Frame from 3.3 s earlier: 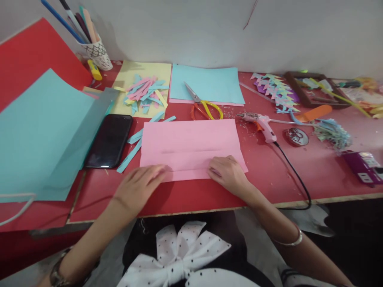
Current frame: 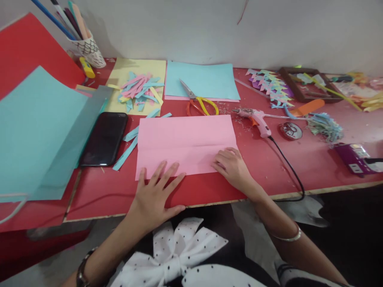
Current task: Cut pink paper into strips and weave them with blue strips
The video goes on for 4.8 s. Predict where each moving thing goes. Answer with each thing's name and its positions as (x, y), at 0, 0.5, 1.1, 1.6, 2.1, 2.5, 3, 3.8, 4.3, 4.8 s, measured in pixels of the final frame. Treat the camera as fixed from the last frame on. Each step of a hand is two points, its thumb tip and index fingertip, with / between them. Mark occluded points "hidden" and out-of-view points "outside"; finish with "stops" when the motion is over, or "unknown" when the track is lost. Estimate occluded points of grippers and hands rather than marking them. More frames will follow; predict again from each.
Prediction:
left hand: (186, 204)/(184, 173) (187, 205)/(184, 173) (187, 204)/(183, 172) (231, 203)/(225, 168) (185, 202)/(187, 171) (148, 204)/(152, 172) (168, 183)/(165, 166) (180, 168)/(173, 175) (180, 167)/(174, 172) (176, 170)/(170, 175)
right hand: (211, 160)/(216, 168) (219, 164)/(227, 170) (235, 159)/(241, 170) (234, 159)/(239, 169) (234, 159)/(241, 169) (235, 160)/(240, 170) (190, 173)/(184, 171) (185, 167)/(186, 170) (213, 160)/(216, 166) (243, 161)/(246, 167)

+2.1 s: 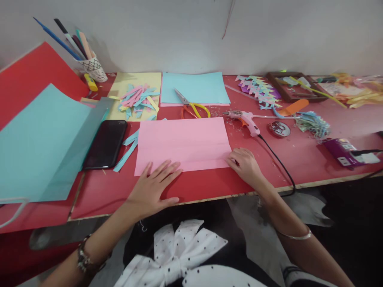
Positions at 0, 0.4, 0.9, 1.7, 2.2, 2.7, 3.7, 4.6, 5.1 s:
pink paper sheet: (184, 145) (184, 145) (184, 145) (184, 144) (185, 145) (182, 151) (177, 147) (203, 146) (202, 145)
left hand: (180, 198)/(182, 170) (146, 201)/(149, 172) (164, 181)/(162, 166) (176, 167)/(169, 174) (175, 167)/(171, 172) (170, 167)/(166, 174) (183, 161)/(180, 166) unknown
right hand: (226, 157)/(233, 167) (227, 158)/(232, 167) (184, 171)/(180, 170) (180, 167)/(182, 170) (206, 159)/(209, 164) (234, 158)/(237, 164) (187, 162)/(190, 167) (217, 159)/(218, 164) (217, 157)/(218, 163)

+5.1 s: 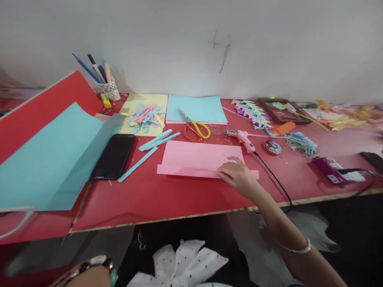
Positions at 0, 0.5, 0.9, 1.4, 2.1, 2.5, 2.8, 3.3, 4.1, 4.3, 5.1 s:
pink paper sheet: (203, 159) (202, 148) (213, 118) (175, 149) (182, 158) (177, 158) (176, 155) (181, 159) (188, 161) stops
right hand: (217, 171)/(218, 176) (240, 154)/(240, 162) (252, 131)/(247, 138) (195, 162)/(195, 170) (201, 171)/(200, 178) (231, 158)/(229, 168) (208, 169)/(205, 167) (192, 172)/(197, 181) (191, 179)/(188, 183) (198, 175)/(197, 181) (183, 193)/(183, 172)

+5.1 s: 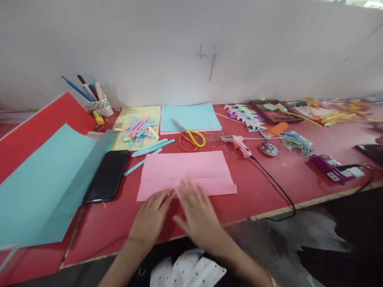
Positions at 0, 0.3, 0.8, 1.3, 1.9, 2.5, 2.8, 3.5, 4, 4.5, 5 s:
pink paper sheet: (186, 175) (187, 174) (187, 175) (185, 178) (182, 189) (173, 184) (170, 176) (182, 185) (182, 186) (182, 189) (181, 195)
left hand: (157, 205)/(170, 194) (166, 218)/(166, 194) (147, 226)/(137, 196) (158, 199)/(167, 192) (160, 189)/(158, 196) (143, 184)/(149, 192) (158, 178)/(156, 183) (90, 209)/(110, 194) (180, 210)/(180, 197) (180, 211)/(178, 205) (178, 218)/(172, 218)
right hand: (181, 209)/(180, 186) (181, 218)/(184, 190) (219, 210)/(221, 186) (206, 197)/(202, 189) (202, 178)/(200, 186) (188, 179)/(185, 171) (174, 169)/(177, 173) (209, 189)/(201, 192) (186, 208)/(182, 197) (185, 217)/(181, 206) (197, 207)/(199, 214)

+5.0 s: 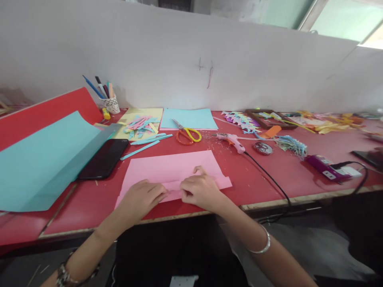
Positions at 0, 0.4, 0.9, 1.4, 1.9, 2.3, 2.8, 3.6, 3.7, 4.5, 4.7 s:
pink paper sheet: (172, 175) (165, 173) (170, 171) (181, 171) (182, 170) (177, 175) (174, 206) (183, 216) (183, 217) (183, 215) (182, 211)
left hand: (167, 190)/(161, 197) (153, 182)/(148, 191) (169, 180)/(166, 185) (150, 178)/(146, 188) (128, 158)/(127, 165) (161, 159)/(165, 153) (177, 134)/(175, 139) (180, 140)/(173, 148) (179, 140)/(173, 149) (178, 149)/(174, 150) (178, 147)/(173, 149)
right hand: (187, 190)/(189, 196) (220, 177)/(221, 185) (189, 179)/(192, 185) (204, 178)/(208, 186) (211, 182)/(208, 187) (216, 168)/(213, 175) (201, 165)/(194, 168) (177, 150)/(182, 152) (175, 151)/(181, 154) (177, 152)/(184, 151) (182, 155)/(184, 151)

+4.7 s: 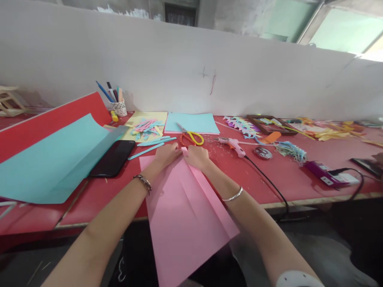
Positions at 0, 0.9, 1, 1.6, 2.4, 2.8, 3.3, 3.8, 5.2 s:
pink paper sheet: (184, 210) (179, 206) (178, 206) (178, 208) (176, 214) (175, 215) (175, 216) (174, 215) (173, 213)
left hand: (181, 150)/(176, 152) (181, 147)/(173, 149) (180, 146)/(173, 148) (181, 155)/(181, 148) (186, 160)/(186, 152) (186, 160)/(187, 150) (187, 163)/(188, 154) (187, 164)/(189, 155) (189, 171)/(191, 160)
right hand: (186, 157)/(187, 153) (194, 163)/(200, 168) (197, 166)/(202, 171) (185, 145)/(188, 153) (191, 148)/(191, 155) (190, 150)/(191, 156) (192, 150)/(193, 157) (193, 153)/(194, 159) (193, 160)/(199, 167)

